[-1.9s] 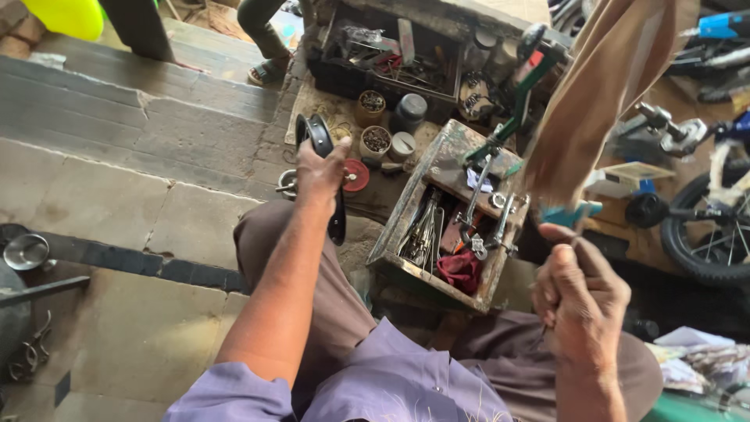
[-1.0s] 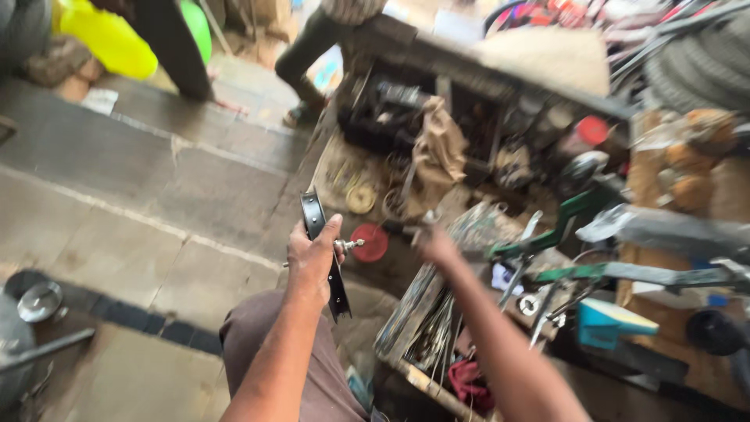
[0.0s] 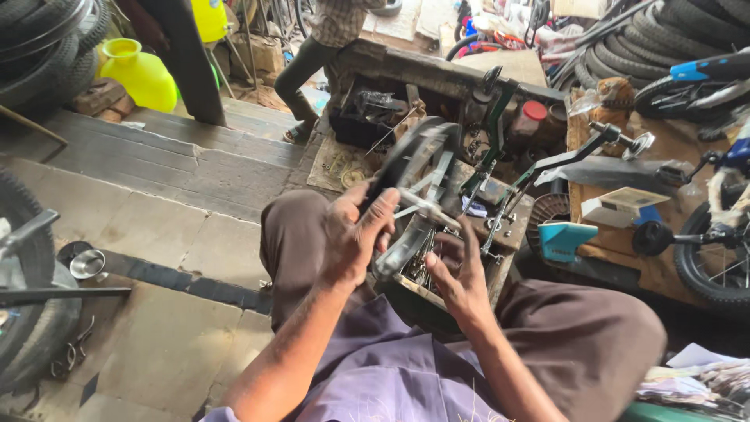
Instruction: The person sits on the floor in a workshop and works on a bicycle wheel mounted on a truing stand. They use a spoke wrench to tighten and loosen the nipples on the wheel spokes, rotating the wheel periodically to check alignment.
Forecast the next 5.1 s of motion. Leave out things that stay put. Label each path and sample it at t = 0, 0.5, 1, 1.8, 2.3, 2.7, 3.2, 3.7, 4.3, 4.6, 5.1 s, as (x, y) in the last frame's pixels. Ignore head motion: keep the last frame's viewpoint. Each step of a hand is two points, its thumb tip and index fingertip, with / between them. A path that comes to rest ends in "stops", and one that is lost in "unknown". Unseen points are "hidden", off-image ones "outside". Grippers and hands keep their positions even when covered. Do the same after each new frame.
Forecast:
small black spoked bicycle wheel: (416, 199) (508, 290) (565, 335) (648, 318) (616, 205) (595, 182) (578, 156) (550, 159) (560, 159) (549, 157) (572, 157)
truing stand screw with round knob: (492, 79) (492, 79) (492, 79) (492, 79) hidden hidden hidden hidden hidden (527, 102) (496, 112)
left hand: (389, 196)/(395, 193) (480, 304)/(486, 299) (541, 354)/(541, 346) (617, 353)/(620, 314) (606, 148)/(600, 127) (570, 162)/(562, 157) (538, 147)/(532, 144) (534, 141)/(550, 123) (549, 132)/(563, 105) (518, 97)/(511, 101) (489, 93)/(476, 108)
right hand: (429, 261)/(459, 223) (487, 313)/(519, 286) (548, 350)/(563, 328) (651, 302)/(613, 290) (628, 199)/(598, 203) (602, 171)/(578, 178) (577, 152)/(565, 162) (556, 169)/(546, 179) (565, 169)/(558, 178) (559, 171)/(552, 186) (568, 160)/(561, 154)

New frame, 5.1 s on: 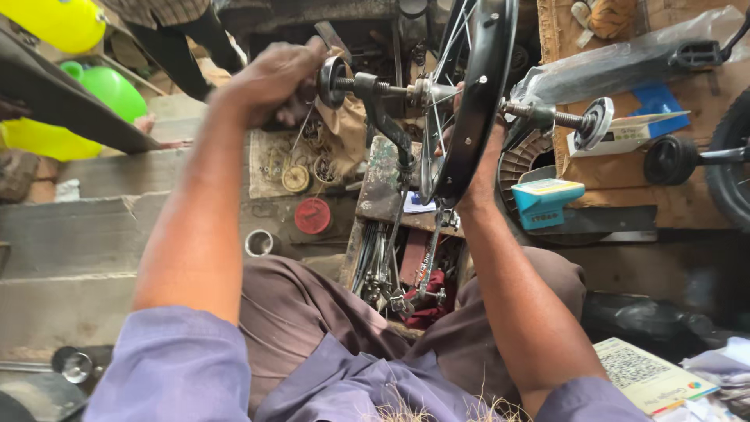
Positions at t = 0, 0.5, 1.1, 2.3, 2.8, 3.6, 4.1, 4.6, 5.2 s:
small black spoked bicycle wheel: (469, 96) (461, 101) (457, 103) (448, 103) (439, 102) (438, 99) (436, 94) (443, 98) (431, 97)
truing stand screw with round knob: (332, 82) (326, 83) (324, 82) (316, 84) (319, 82) (314, 80) (311, 79) (318, 81) (306, 86)
left hand: (318, 46)/(323, 63) (324, 62)/(333, 57) (313, 60)/(321, 76) (313, 70)/(307, 92) (306, 80)/(302, 97) (347, 79)/(334, 63) (303, 73)/(304, 82) (295, 87)/(296, 95) (290, 93)/(290, 100)
right hand: (461, 109)/(456, 92) (461, 102)/(452, 90) (458, 111)/(448, 99) (447, 106)/(438, 104) (437, 101)/(437, 92) (438, 101)/(438, 91) (439, 100)/(435, 104) (440, 102)/(435, 110) (435, 97)/(434, 102)

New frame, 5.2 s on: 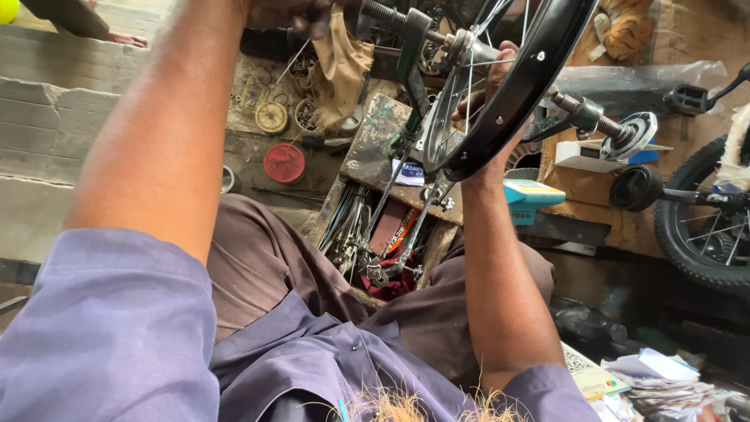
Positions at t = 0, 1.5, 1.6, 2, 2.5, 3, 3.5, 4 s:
small black spoked bicycle wheel: (506, 66) (508, 73) (504, 73) (501, 64) (486, 69) stops
truing stand screw with round knob: (352, 9) hidden (357, 17) (352, 7) (353, 6) (354, 5) (348, 9) (376, 7)
right hand: (502, 69)/(489, 73) (510, 79)/(511, 55) (509, 77)/(509, 53) (495, 100)/(489, 101) (546, 87)/(555, 91) (536, 97)/(562, 77) (533, 102)/(560, 73) (534, 98)/(553, 78)

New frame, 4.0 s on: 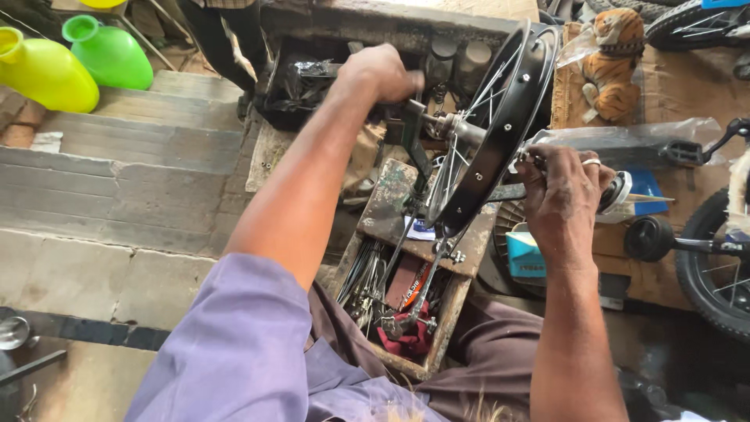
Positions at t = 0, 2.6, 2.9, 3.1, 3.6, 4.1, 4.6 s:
truing stand screw with round knob: (384, 103) hidden hidden hidden (368, 110) (372, 107) (378, 103)
truing stand screw with silver knob: (614, 193) (614, 193) (614, 193) (582, 191) (610, 196) (614, 200) (621, 194)
left hand: (416, 80)/(390, 78) (408, 80)/(393, 83) (391, 87)/(377, 83) (382, 78)/(364, 98) (412, 81)/(381, 84) (416, 73)/(392, 78) (418, 77)/(395, 86)

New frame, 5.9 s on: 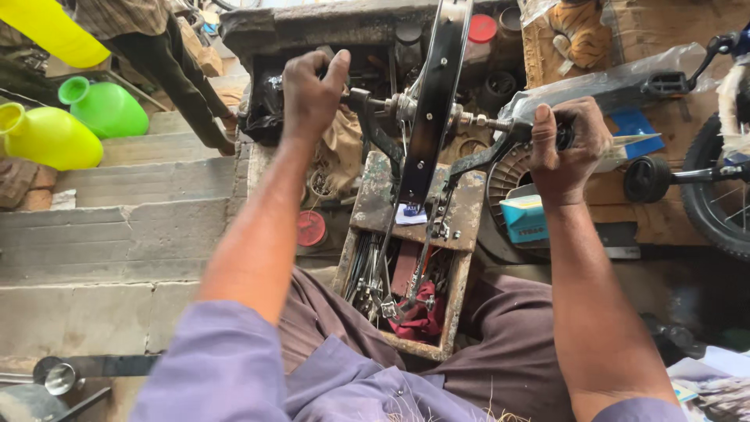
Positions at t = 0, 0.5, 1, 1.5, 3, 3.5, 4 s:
truing stand screw with round knob: (322, 91) (321, 96) (324, 97) (322, 101) hidden hidden (316, 74)
left hand: (345, 54)/(339, 85) (343, 57)/(333, 82) (352, 67)/(325, 69) (354, 66)/(340, 89) (359, 70)/(345, 72) (374, 114)/(381, 90) (375, 99)/(374, 96)
right hand: (540, 108)/(549, 122) (540, 108)/(548, 126) (540, 110)/(547, 127) (535, 115)/(544, 130) (458, 131)/(462, 110) (459, 127)/(467, 110) (467, 121)/(470, 109)

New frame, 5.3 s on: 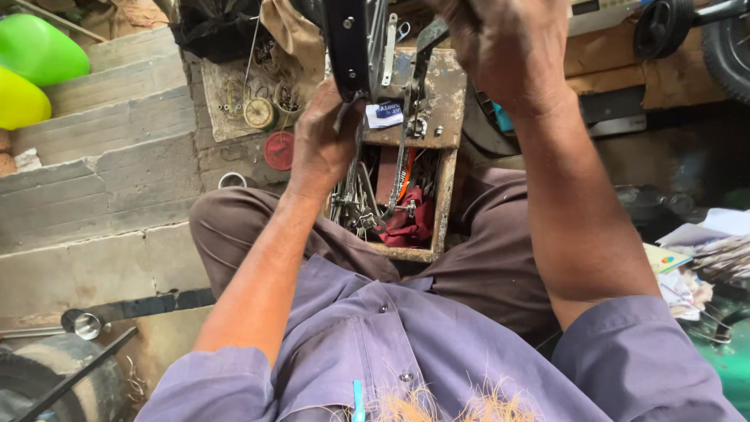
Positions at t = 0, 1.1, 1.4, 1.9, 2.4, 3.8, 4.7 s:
small black spoked bicycle wheel: (357, 35) outside outside outside outside outside outside
round metal spoke wrench: (418, 127) (412, 104) (434, 83) (424, 57) (413, 44) (379, 66) (360, 75)
left hand: (359, 106)/(360, 85) (361, 105)/(349, 84) (359, 105)/(349, 91) (366, 61)/(368, 42) (380, 75)/(380, 52) (361, 101)/(359, 77) (342, 118)/(354, 102)
right hand: (459, 11)/(451, 9) (426, 119)/(412, 116) (449, 104)/(442, 100) (429, 58)/(435, 54) (419, 46)/(407, 27) (395, 66)/(386, 48) (390, 72)/(365, 47)

